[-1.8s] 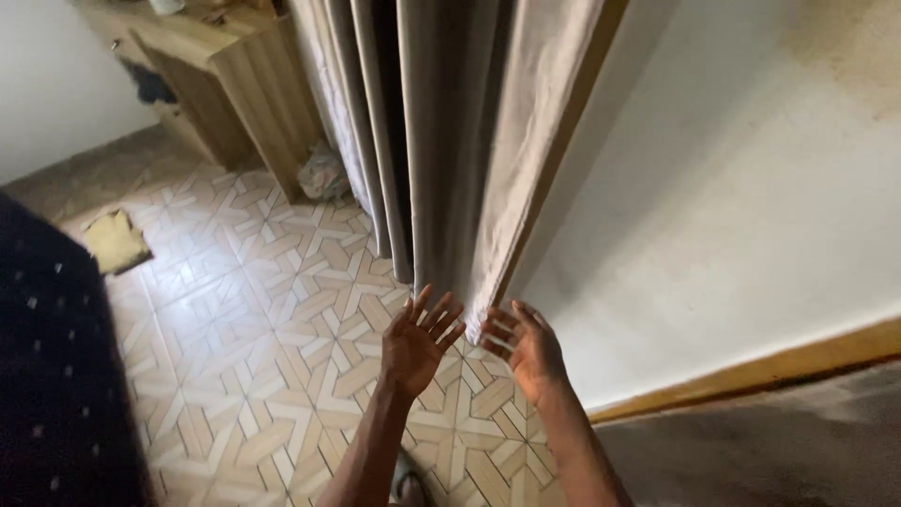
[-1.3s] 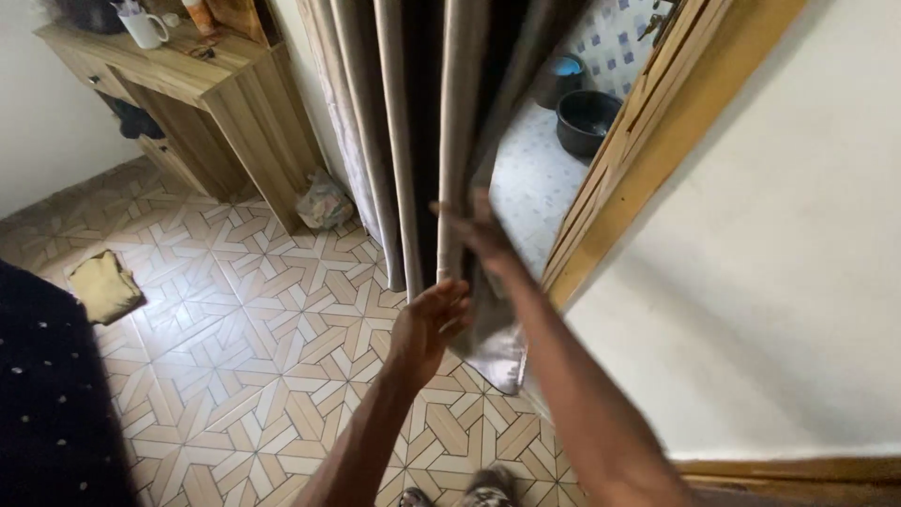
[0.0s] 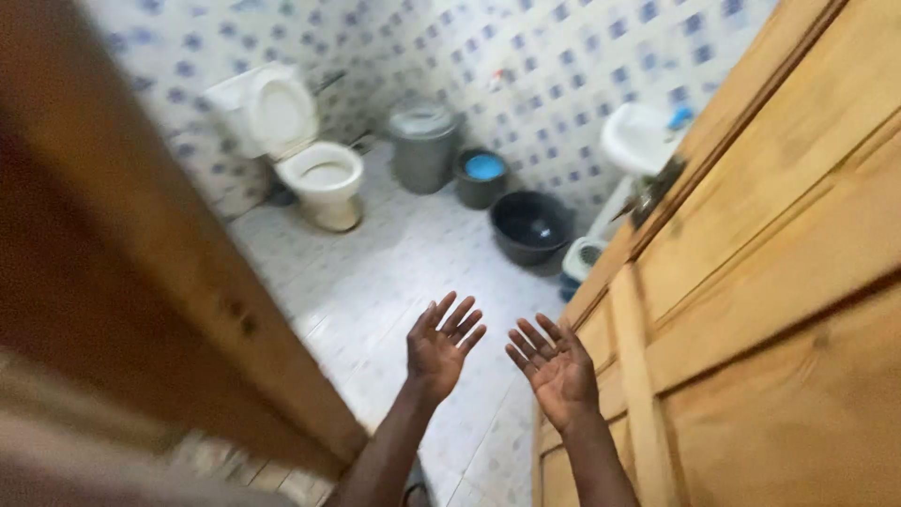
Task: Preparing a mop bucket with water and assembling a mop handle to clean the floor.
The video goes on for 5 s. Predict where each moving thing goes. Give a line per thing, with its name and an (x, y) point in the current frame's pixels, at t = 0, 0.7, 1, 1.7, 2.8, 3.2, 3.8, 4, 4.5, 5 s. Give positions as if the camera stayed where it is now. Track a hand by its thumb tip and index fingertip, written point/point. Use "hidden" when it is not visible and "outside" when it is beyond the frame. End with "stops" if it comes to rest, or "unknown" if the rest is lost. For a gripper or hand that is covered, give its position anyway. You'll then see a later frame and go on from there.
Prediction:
blue mop bucket with white wringer: (581, 265) (581, 265) (581, 265) (581, 265) (581, 265) (581, 265) (610, 265) (607, 265) (576, 250) (473, 185)
left hand: (431, 305)/(454, 293) (405, 60)/(422, 65) (428, 37)/(441, 42) (484, 4)/(493, 10) (560, 13)/(570, 22) (613, 72)/(619, 82) (588, 200)/(587, 205) (590, 206)/(584, 208) (560, 178)/(560, 183) (470, 128)/(469, 134)
right hand: (573, 316)/(545, 311) (482, 83)/(464, 87) (496, 46)/(480, 52) (533, 10)/(521, 16) (597, 40)/(587, 46) (633, 126)/(624, 131) (596, 195)/(596, 203) (594, 199)/(595, 206) (581, 179)/(580, 185) (497, 117)/(494, 124)

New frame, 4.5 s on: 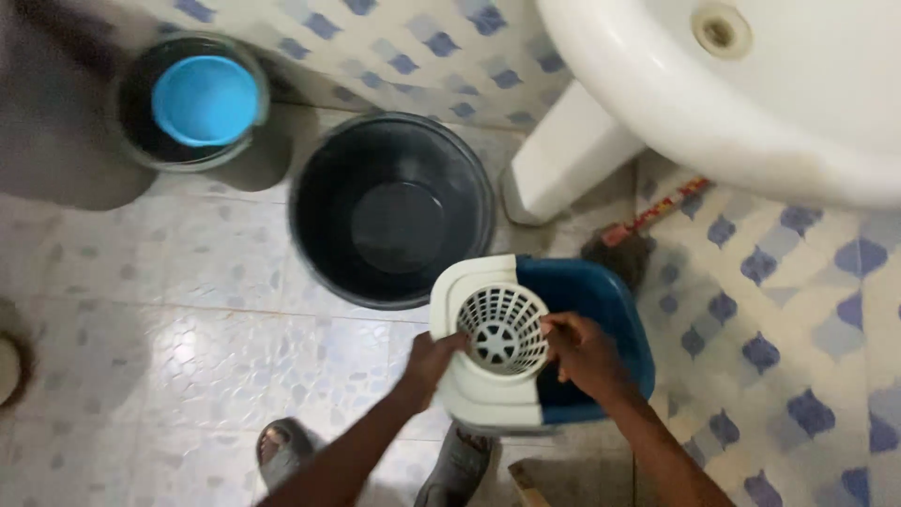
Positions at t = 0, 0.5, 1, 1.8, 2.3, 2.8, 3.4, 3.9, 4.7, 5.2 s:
blue mop bucket with white wringer: (539, 342) (169, 308) (79, 291) (102, 261) stops
small light blue plastic bowl: (206, 100) (206, 100) (206, 100) (206, 100) (206, 100) (189, 101) (161, 95) (136, 97) (88, 131) (6, 124)
left hand: (463, 344)/(468, 339) outside outside outside outside outside outside outside outside outside
right hand: (546, 326)/(544, 326) outside outside outside (27, 61)/(49, 85) (126, 83)/(142, 94) (81, 69)/(89, 62) (24, 48)/(35, 42) outside outside

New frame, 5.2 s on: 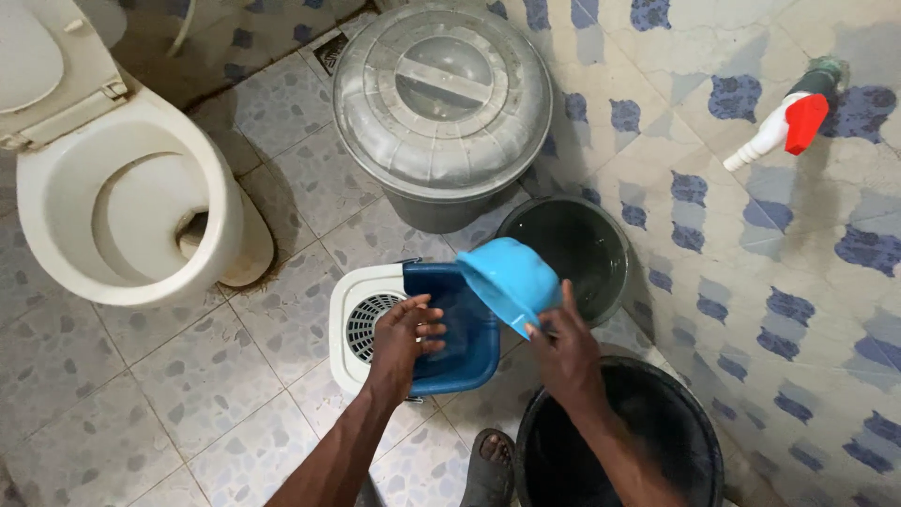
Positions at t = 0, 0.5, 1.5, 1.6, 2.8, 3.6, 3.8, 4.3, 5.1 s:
small light blue plastic bowl: (510, 283) (548, 282) (570, 276) (576, 271) (516, 306) (531, 265) (589, 247) (559, 277) (529, 325)
left hand: (422, 309)/(428, 299) (433, 299)/(447, 300) (420, 284)/(434, 290) (409, 283)/(424, 288) (389, 287)/(410, 299) (393, 287)/(414, 298) (395, 288)/(418, 299) (401, 287)/(425, 294) (396, 291)/(417, 305)
right hand: (530, 327)/(543, 320) (583, 312)/(591, 315) (591, 308)/(591, 304) (597, 310)/(595, 299) (545, 332)/(554, 330) (557, 297)/(567, 305) (584, 281)/(599, 295) (582, 301)/(585, 303) (562, 366)/(564, 366)

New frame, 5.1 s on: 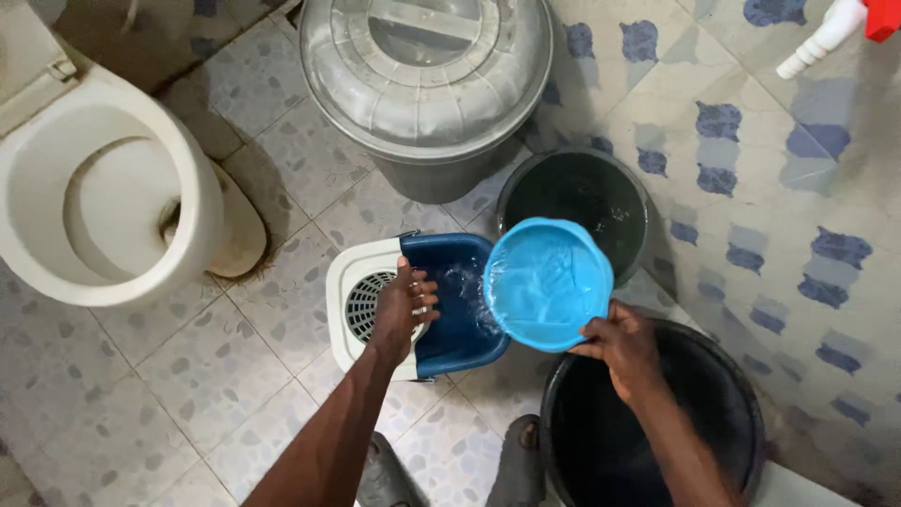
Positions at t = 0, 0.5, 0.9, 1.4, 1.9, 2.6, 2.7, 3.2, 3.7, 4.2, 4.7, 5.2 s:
small light blue plastic bowl: (548, 284) (510, 277) (556, 244) (569, 209) (588, 197) (555, 229) (552, 225) (526, 210) (573, 205) (574, 194) (519, 227) (497, 233)
left hand: (401, 260)/(426, 274) (385, 247)/(414, 263) (416, 234)/(413, 248) (462, 203)/(473, 217) (444, 201)/(451, 213) (433, 202)/(451, 223) (429, 207)/(449, 229) (427, 195)/(453, 215) (435, 184)/(460, 204) (424, 210)/(441, 229) (425, 214)/(446, 231) (401, 211)/(431, 229)
right hand: (587, 325)/(589, 325) (520, 327)/(541, 337) (588, 279)/(596, 291) (573, 232)/(581, 226) (618, 231)/(613, 222) (579, 260)/(582, 261) (572, 260)/(577, 258) (554, 256)/(559, 245) (576, 223)/(588, 219) (614, 225)/(608, 215) (548, 256)/(556, 251) (521, 284)/(528, 277)

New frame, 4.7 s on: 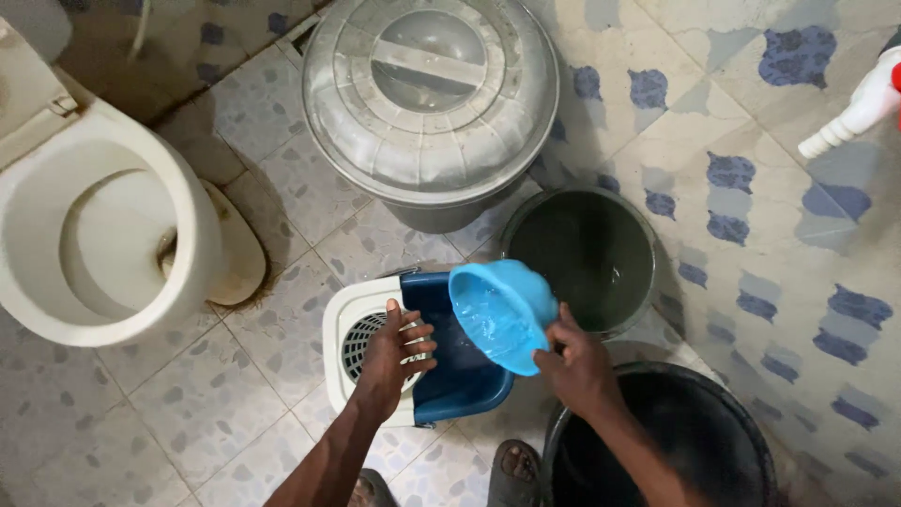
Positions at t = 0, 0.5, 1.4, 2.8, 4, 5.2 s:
small light blue plastic bowl: (503, 315) (474, 331) (566, 269) stops
left hand: (390, 305)/(419, 315) (355, 315)/(398, 321) outside unknown
right hand: (536, 354)/(545, 348) (501, 397)/(509, 389) outside unknown

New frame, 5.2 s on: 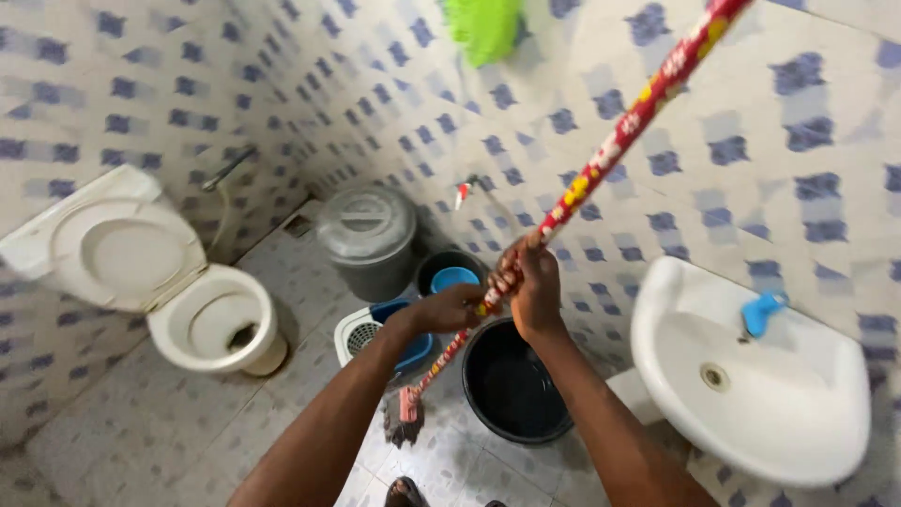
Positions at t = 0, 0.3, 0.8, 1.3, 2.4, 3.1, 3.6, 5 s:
mop with red floral handle: (528, 253) (430, 197) (375, 132) (410, 176) (374, 126) (288, 151) (369, 199) (395, 299)
left hand: (485, 312)/(491, 307) (422, 269)/(421, 267) (383, 192)/(387, 169) (388, 208)/(390, 200) (385, 126)/(386, 129) (326, 161)/(320, 150) (313, 225)/(315, 229) (329, 337)/(342, 340)
right hand: (535, 238)/(518, 264) (411, 183)/(399, 215) (349, 101)/(345, 131) (389, 153)/(390, 169) (347, 87)/(361, 106) (227, 59)/(252, 86) (347, 207)/(351, 216) (378, 303)/(379, 307)

